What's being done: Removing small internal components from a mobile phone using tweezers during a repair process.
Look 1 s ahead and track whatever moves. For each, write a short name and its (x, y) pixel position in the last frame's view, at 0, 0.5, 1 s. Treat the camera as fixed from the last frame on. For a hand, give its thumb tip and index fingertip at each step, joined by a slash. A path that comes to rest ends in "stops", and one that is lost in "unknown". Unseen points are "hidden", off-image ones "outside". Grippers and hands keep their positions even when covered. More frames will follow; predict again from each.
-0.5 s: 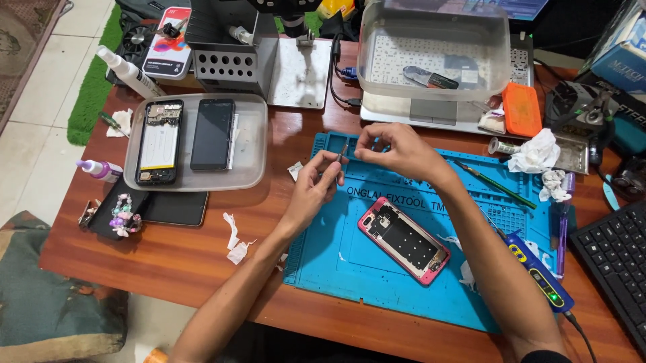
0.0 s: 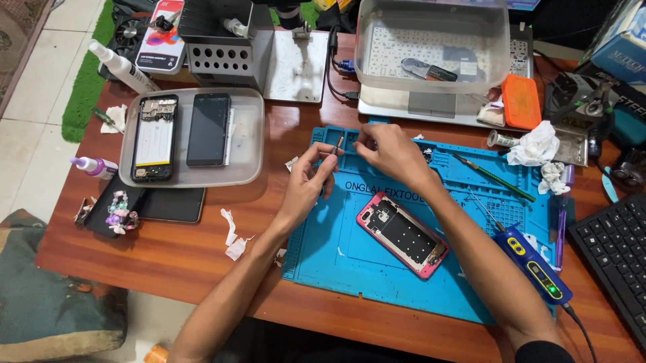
right hand: (354, 143)/(362, 149) (356, 140)/(358, 145) (342, 177)/(348, 169)

